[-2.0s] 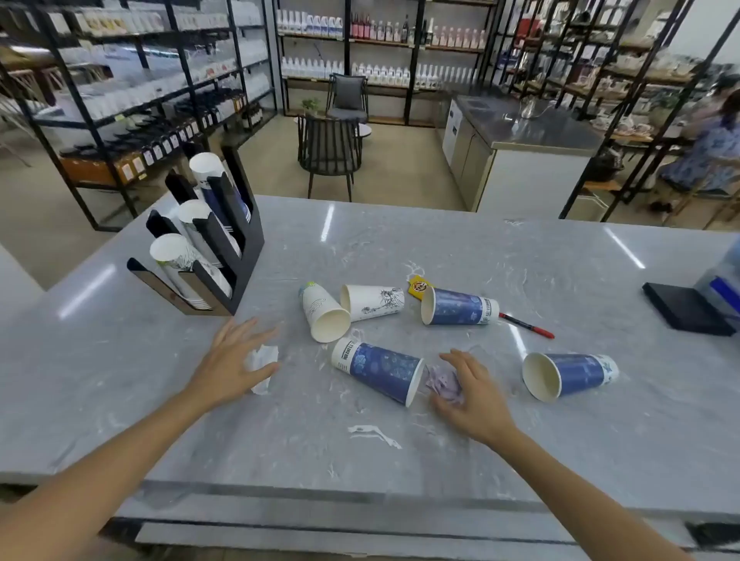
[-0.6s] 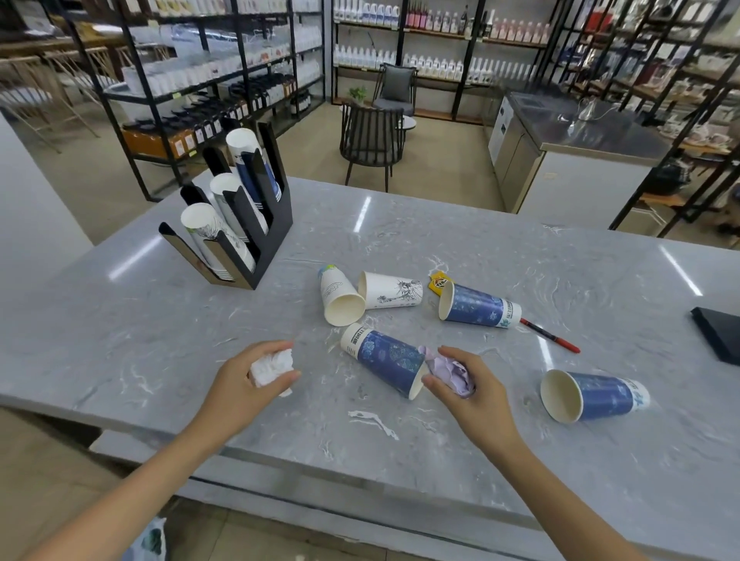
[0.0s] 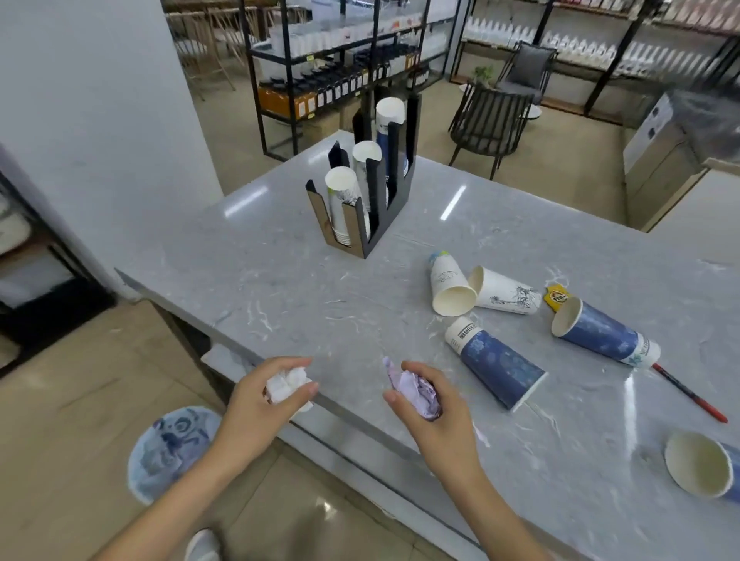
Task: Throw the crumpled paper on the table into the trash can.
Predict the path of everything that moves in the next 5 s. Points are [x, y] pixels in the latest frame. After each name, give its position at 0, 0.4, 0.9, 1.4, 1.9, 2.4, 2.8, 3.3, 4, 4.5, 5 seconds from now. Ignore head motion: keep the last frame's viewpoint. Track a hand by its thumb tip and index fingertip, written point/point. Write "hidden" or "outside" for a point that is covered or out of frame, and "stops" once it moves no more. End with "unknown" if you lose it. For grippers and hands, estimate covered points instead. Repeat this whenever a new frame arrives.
crumpled white paper: [288, 385] [172, 400] [108, 444] [123, 474] [166, 480] [191, 483] [188, 465] stops
crumpled purple paper: [416, 392] [281, 381] [186, 399] [171, 417] [189, 443] [189, 460] [180, 452] [180, 452] hidden hidden hidden
left hand: [313, 388]/[311, 365] [188, 395]/[186, 376] [111, 431]/[109, 418] [120, 458]/[118, 449] [155, 468]/[158, 460] [178, 473]/[181, 464] [173, 470]/[175, 447] [135, 462]/[139, 436] [112, 467]/[130, 436] [131, 516]/[164, 466] [218, 534]/[252, 470]
right hand: [389, 398]/[403, 376] [260, 392]/[269, 371] [168, 413]/[175, 392] [164, 436]/[156, 411] [183, 453]/[189, 440] [187, 467]/[193, 454] [181, 461]/[186, 441] [159, 451]/[172, 429] [148, 453]/[176, 426] [184, 512]/[220, 471] [275, 546]/[314, 507]

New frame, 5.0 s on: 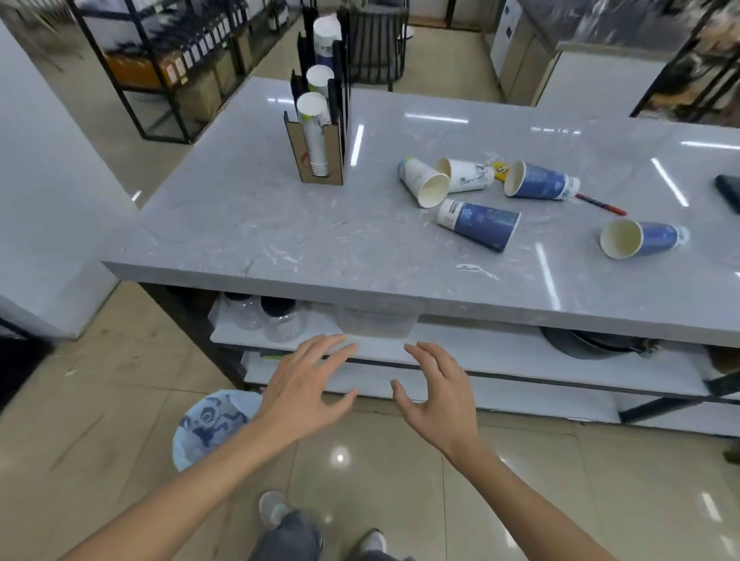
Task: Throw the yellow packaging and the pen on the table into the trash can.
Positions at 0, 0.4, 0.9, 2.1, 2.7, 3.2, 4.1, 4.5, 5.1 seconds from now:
yellow packet: [499, 171] [499, 171] [499, 171] [508, 172] [507, 173] [505, 166] [500, 141] [464, 169] [373, 247]
red and black pen: [601, 205] [601, 205] [601, 205] [592, 201] [588, 201] [601, 186] [585, 148] [549, 175] [459, 225]
left hand: [355, 389]/[354, 345] [414, 299]/[416, 260] [488, 178]/[492, 153] [513, 174]/[517, 166] [508, 182]/[518, 173] [506, 168]/[507, 165] [505, 140]/[504, 133] [466, 169]/[470, 145] [377, 242]/[377, 213]
right hand: [395, 383]/[408, 350] [463, 310]/[477, 281] [527, 210]/[541, 190] [587, 205]/[589, 195] [590, 206]/[586, 201] [594, 187]/[592, 184] [573, 151]/[572, 132] [538, 177]/[530, 160] [445, 228]/[433, 209]

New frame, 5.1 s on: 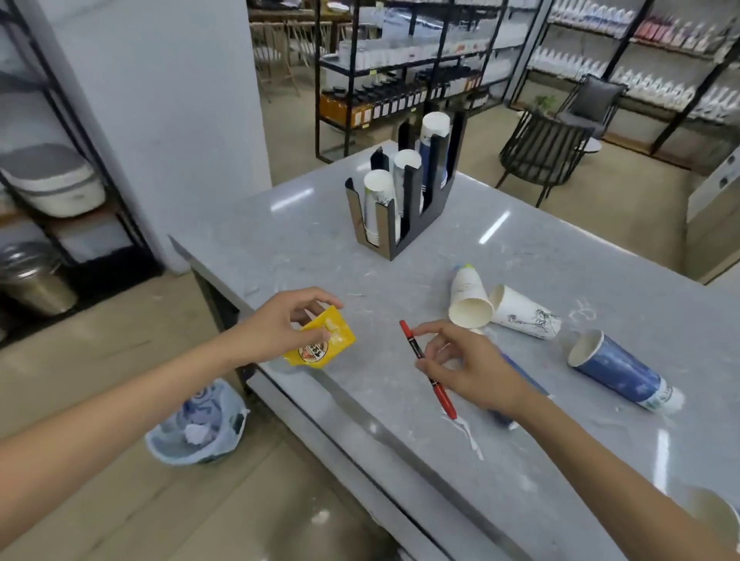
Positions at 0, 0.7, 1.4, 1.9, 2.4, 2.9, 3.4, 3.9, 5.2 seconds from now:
yellow packet: [320, 340] [143, 395] [103, 398] [126, 423] [157, 447] [185, 454] [190, 443] [198, 448] [198, 448]
red and black pen: [428, 369] [254, 366] [185, 351] [185, 372] [196, 404] [200, 418] [189, 425] [176, 404] hidden
left hand: [329, 337]/[343, 308] [137, 387]/[148, 359] [93, 379]/[101, 356] [111, 398]/[120, 381] [141, 422]/[147, 414] [171, 431]/[173, 423] [179, 431]/[179, 424] [163, 422]/[168, 411] [120, 366]/[133, 350]
right hand: [416, 362]/[411, 334] [244, 364]/[230, 343] [176, 350]/[169, 336] [179, 370]/[179, 360] [190, 402]/[195, 396] [195, 415]/[201, 412] [196, 422]/[201, 417] [179, 410]/[187, 402] [172, 355]/[171, 344]

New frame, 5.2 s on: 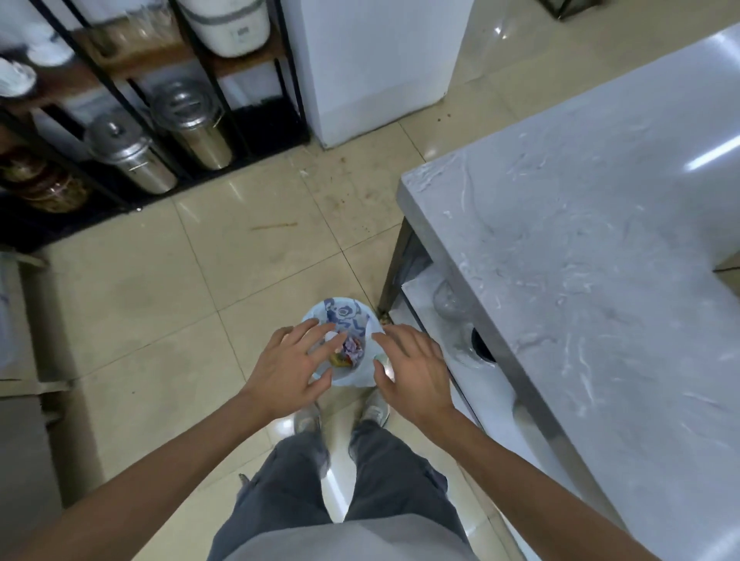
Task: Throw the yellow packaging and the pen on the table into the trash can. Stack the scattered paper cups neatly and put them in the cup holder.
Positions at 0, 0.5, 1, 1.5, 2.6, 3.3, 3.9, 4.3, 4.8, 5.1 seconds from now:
left hand: [330, 371]/[338, 339] [354, 412]/[376, 376] [477, 502]/[521, 468] outside outside outside outside outside outside outside
right hand: [382, 363]/[380, 341] [427, 432]/[437, 401] outside/[632, 544] outside outside outside outside outside outside outside

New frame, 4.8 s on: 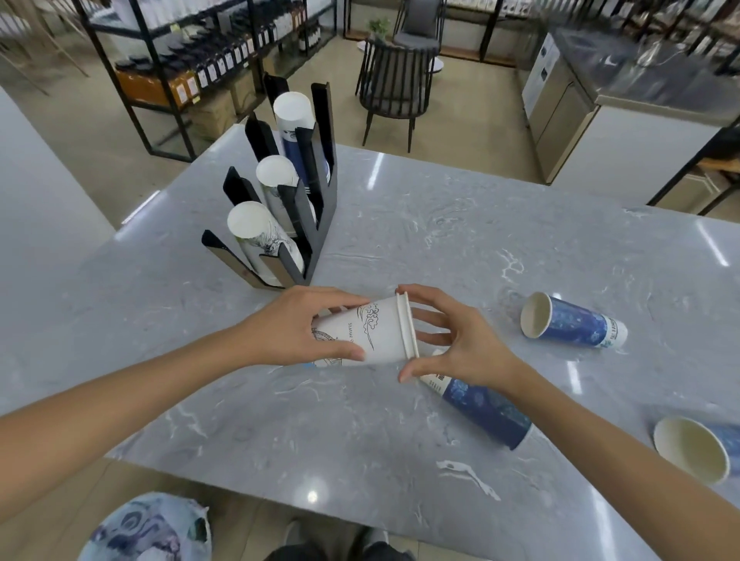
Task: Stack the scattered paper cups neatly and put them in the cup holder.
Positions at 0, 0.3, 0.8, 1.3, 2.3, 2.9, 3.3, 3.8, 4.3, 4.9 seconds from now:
white paper cup with blue-green base: [365, 332] [329, 342] [294, 370] [292, 374] [297, 349] stops
white paper cup with tree drawing: [409, 326] [357, 322] [298, 338] stops
blue paper cup: [483, 408] [483, 408] [483, 408] [483, 408] [483, 408] [490, 402] [489, 409] [483, 377] [490, 326] [517, 319]
blue paper cup: [572, 322] [572, 322] [572, 322] [572, 322] [572, 322] [563, 324] [541, 321] [560, 300] [585, 307] [593, 326]
left hand: [363, 354]/[371, 300] [328, 373]/[339, 299] [291, 382]/[285, 326] [271, 385]/[270, 313] [437, 331]/[468, 283] [489, 411]/[523, 358] [488, 418]/[508, 383] [491, 397]/[499, 354] [497, 350]/[501, 309] [531, 346]/[535, 293]
right hand: [399, 375]/[400, 290] [351, 364]/[344, 283] [287, 380]/[275, 309] [297, 382]/[287, 306] [493, 337]/[508, 291] [571, 356]/[577, 303] [541, 344]/[532, 283] [578, 327]/[562, 260] [649, 338]/[647, 281] [677, 347]/[660, 294]

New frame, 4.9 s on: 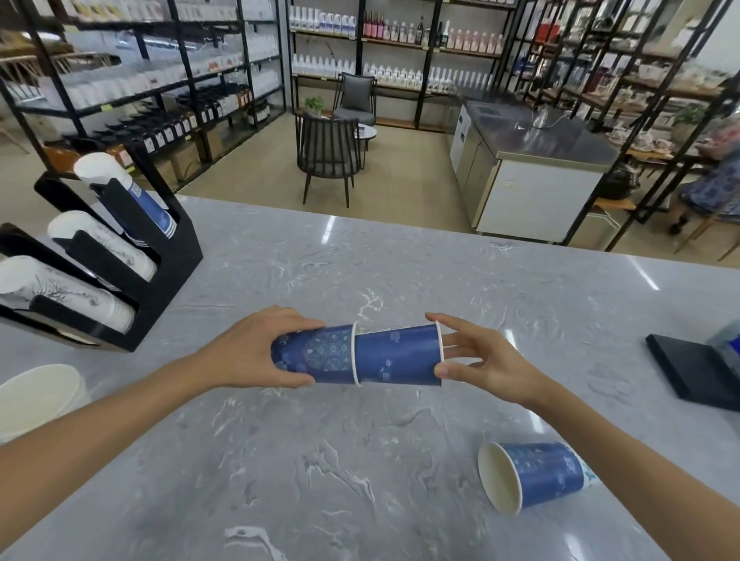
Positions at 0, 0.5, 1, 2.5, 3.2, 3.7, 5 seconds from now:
blue paper cup: [312, 354] [348, 359] [386, 367] [400, 414] [385, 391] [352, 374] [307, 354]
blue paper cup: [397, 354] [404, 360] [434, 372] [446, 425] [430, 400] [396, 380] [352, 350]
blue paper cup: [535, 474] [535, 474] [535, 474] [535, 472] [531, 391] [464, 367] [362, 350]
left hand: [311, 381]/[324, 326] [347, 388]/[359, 331] [388, 396]/[397, 341] [403, 442]/[413, 388] [385, 420]/[397, 369] [352, 403]/[363, 354] [307, 385]/[311, 322]
right hand: [434, 366]/[428, 316] [412, 370]/[408, 321] [432, 383]/[429, 335] [516, 538]/[468, 452] [516, 431]/[506, 349] [520, 375]/[511, 328] [357, 366]/[357, 313]

